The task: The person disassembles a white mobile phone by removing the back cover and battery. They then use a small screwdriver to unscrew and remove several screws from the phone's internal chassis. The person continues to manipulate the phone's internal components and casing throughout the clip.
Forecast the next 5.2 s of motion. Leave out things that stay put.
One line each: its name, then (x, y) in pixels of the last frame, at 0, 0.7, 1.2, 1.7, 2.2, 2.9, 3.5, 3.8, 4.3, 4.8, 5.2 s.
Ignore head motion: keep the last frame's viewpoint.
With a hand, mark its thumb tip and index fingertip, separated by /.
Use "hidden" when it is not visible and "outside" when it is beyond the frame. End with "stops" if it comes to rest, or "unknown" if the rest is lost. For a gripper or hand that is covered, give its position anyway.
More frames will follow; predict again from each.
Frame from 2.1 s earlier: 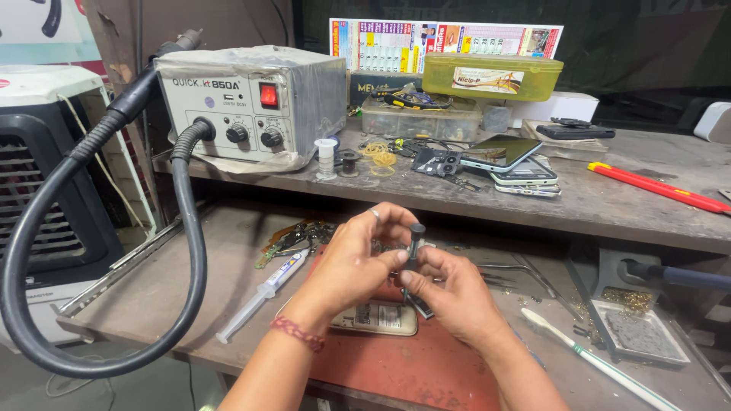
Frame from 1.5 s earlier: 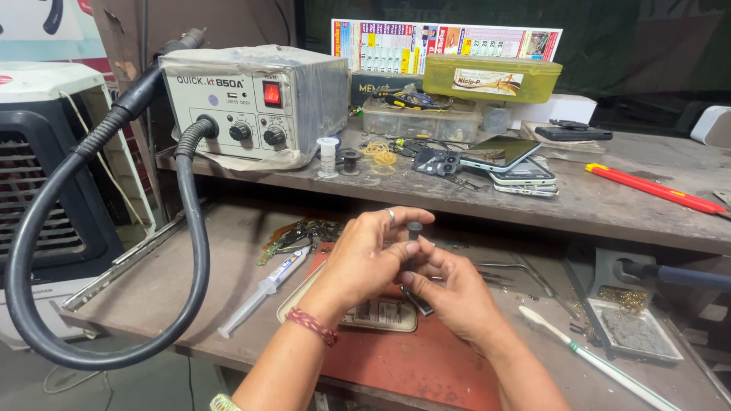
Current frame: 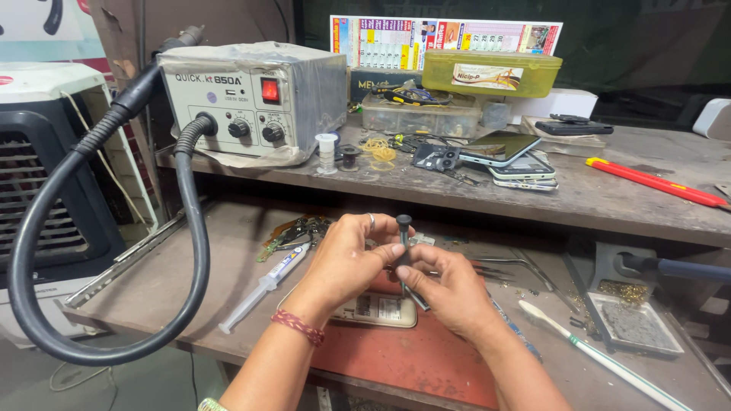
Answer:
small dark precision screwdriver: (404, 251) (409, 254) (414, 251) (410, 256) (410, 255) (415, 255) (405, 258) (401, 255) (416, 254) (428, 239) (445, 233)
left hand: (403, 245)/(405, 235) (405, 252)/(411, 219) (413, 251)/(415, 216) (411, 258)/(411, 220) (420, 259)/(412, 213) (419, 265)/(406, 207) (408, 269)/(405, 208) (398, 261)/(406, 212) (371, 333)/(379, 292) (369, 328)/(387, 279) (368, 323)/(380, 289)
right hand: (397, 272)/(394, 269) (402, 271)/(393, 259) (399, 273)/(393, 261) (398, 286)/(411, 280) (397, 277)/(404, 269) (398, 280)/(402, 263) (392, 283)/(403, 274) (397, 278)/(392, 253) (400, 277)/(414, 273) (407, 259)/(422, 260) (421, 247)/(432, 248)

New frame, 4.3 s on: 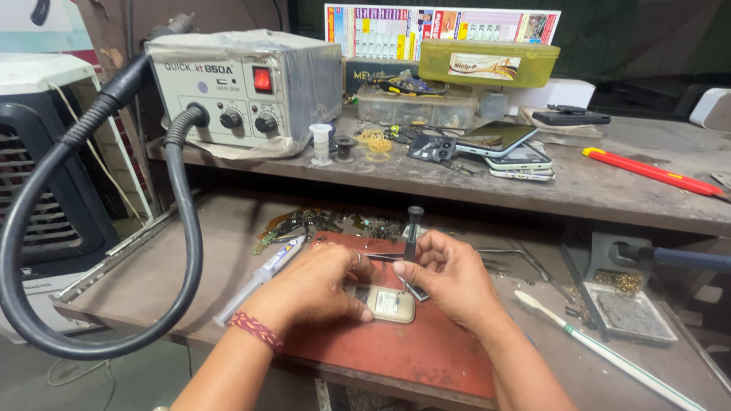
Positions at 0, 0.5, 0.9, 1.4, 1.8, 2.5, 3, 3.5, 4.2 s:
small dark precision screwdriver: (411, 244) (423, 229) (440, 223) (439, 221) (443, 221) (435, 222) (429, 225) (427, 229) (421, 229)
white mobile phone body: (370, 303) (369, 299) (367, 300) (356, 278) (373, 285) (376, 293) (376, 292) (378, 293) (386, 290)
left hand: (365, 323)/(374, 282) (364, 318)/(382, 269) (363, 313)/(374, 279) (362, 276)/(374, 277) (367, 289)/(379, 265) (377, 288)/(390, 268) (377, 288)/(388, 268) (360, 317)/(378, 268) (352, 307)/(362, 268)
right hand: (395, 267)/(410, 264) (402, 249)/(417, 250) (416, 237)/(427, 238) (416, 234)/(427, 235) (421, 234)/(432, 234) (413, 240)/(425, 238) (406, 246)/(421, 242) (404, 248)/(421, 241) (400, 251)/(409, 239)

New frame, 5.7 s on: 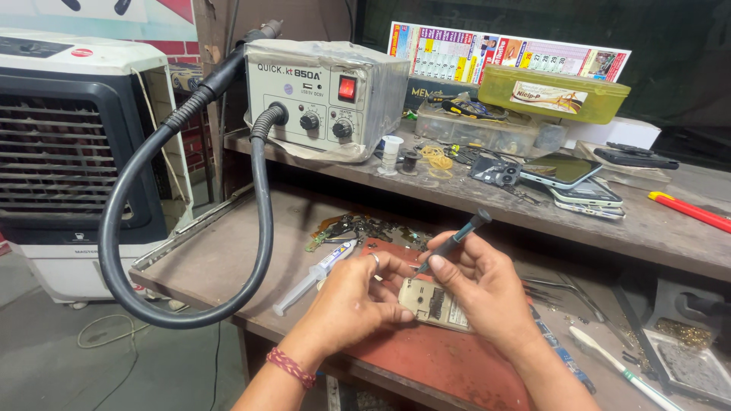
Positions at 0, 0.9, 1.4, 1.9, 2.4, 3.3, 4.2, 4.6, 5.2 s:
small dark precision screwdriver: (450, 244) (439, 256) (429, 260) (421, 263) (417, 267) (414, 269) (413, 277) (413, 272) (407, 267)
white mobile phone body: (441, 307) (440, 315) (440, 316) (439, 316) (438, 317) (445, 325) stops
left hand: (408, 321)/(407, 278) (394, 322)/(409, 288) (392, 319)/(406, 289) (393, 321)/(404, 293) (392, 323)/(403, 292) (397, 260)/(404, 250) (427, 257)/(433, 237) (429, 265)/(408, 254) (418, 274)/(394, 257)
right hand: (434, 262)/(432, 248) (424, 276)/(422, 263) (416, 281)/(414, 268) (409, 288)/(411, 267) (410, 290)/(408, 271) (407, 298)/(407, 287) (413, 291)/(400, 281) (410, 290)/(406, 281) (404, 285)/(405, 277)

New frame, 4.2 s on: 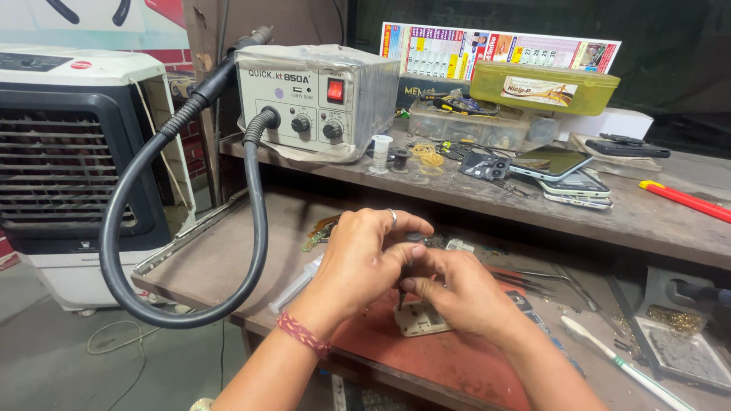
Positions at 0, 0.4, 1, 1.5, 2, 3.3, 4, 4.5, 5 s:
small dark precision screwdriver: (407, 268) (406, 263) (401, 259) (406, 260) (402, 260) (408, 259) (408, 262) (402, 258) (405, 253)
left hand: (418, 248)/(424, 228) (421, 256)/(400, 246) (411, 265)/(388, 249) (404, 266)/(399, 255) (412, 264)/(399, 240) (404, 258)/(403, 223) (412, 270)/(414, 220) (412, 267)/(401, 219) (404, 262)/(405, 217)
right hand: (407, 282)/(395, 272) (405, 282)/(401, 273) (399, 277)/(400, 270) (403, 287)/(397, 277) (401, 285)/(400, 273) (400, 284)/(389, 272) (401, 286)/(389, 277) (395, 286)/(392, 273) (393, 288)/(383, 262)

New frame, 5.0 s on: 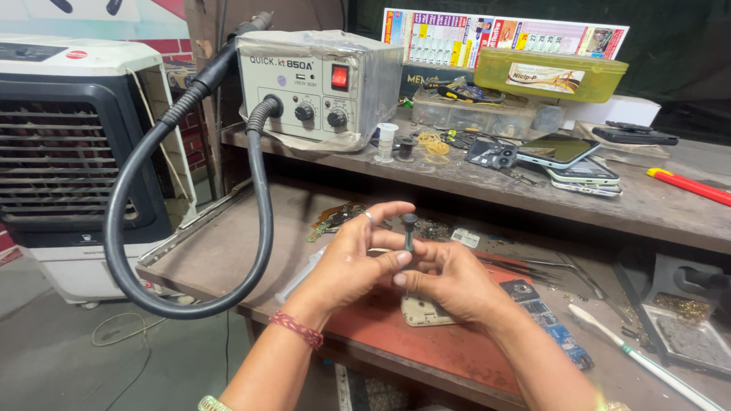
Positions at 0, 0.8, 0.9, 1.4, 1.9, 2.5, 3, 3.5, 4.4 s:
small dark precision screwdriver: (408, 248) (404, 251) (405, 252) (409, 254) (409, 251) (404, 254) (410, 251) (412, 253) (448, 235)
white mobile phone body: (442, 308) (442, 308) (442, 308) (442, 308) (442, 308) (442, 308) (442, 308) (442, 308) (453, 331)
left hand: (408, 257)/(408, 210) (404, 260)/(407, 208) (406, 260)/(413, 205) (413, 262)/(402, 206) (406, 256)/(405, 208) (408, 257)/(406, 210) (413, 263)/(400, 211) (411, 256)/(414, 213) (413, 329)/(409, 284)
right hand: (397, 283)/(385, 256) (398, 282)/(395, 266) (397, 282)/(399, 266) (401, 286)/(405, 275) (402, 275)/(412, 264) (409, 278)/(404, 268) (408, 277)/(411, 262) (406, 274)/(400, 263) (432, 251)/(443, 247)

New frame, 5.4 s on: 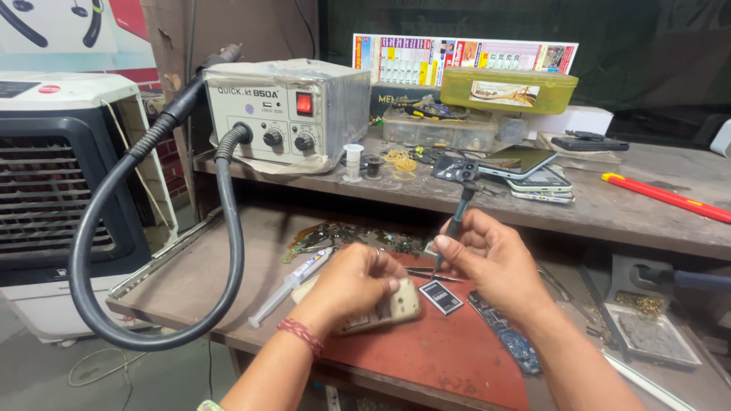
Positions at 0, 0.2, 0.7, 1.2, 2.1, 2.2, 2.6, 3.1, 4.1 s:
small dark precision screwdriver: (455, 225) (447, 230) (431, 253) (427, 268) (424, 276) (426, 275) (419, 271) (415, 262) (420, 269)
left hand: (396, 284)/(400, 279) (394, 284)/(398, 273) (396, 330)/(405, 285) (399, 330)/(407, 287) (395, 331)/(406, 287) (396, 330)/(408, 288) (396, 330)/(405, 293) (405, 308)/(404, 268) (418, 269)/(410, 260)
right hand: (439, 241)/(445, 239) (431, 251)/(433, 244) (420, 276)/(418, 268) (416, 295)/(412, 282) (419, 299)/(411, 290) (420, 297)/(410, 290) (417, 296)/(409, 285) (409, 285)/(421, 281) (412, 299)/(406, 276)

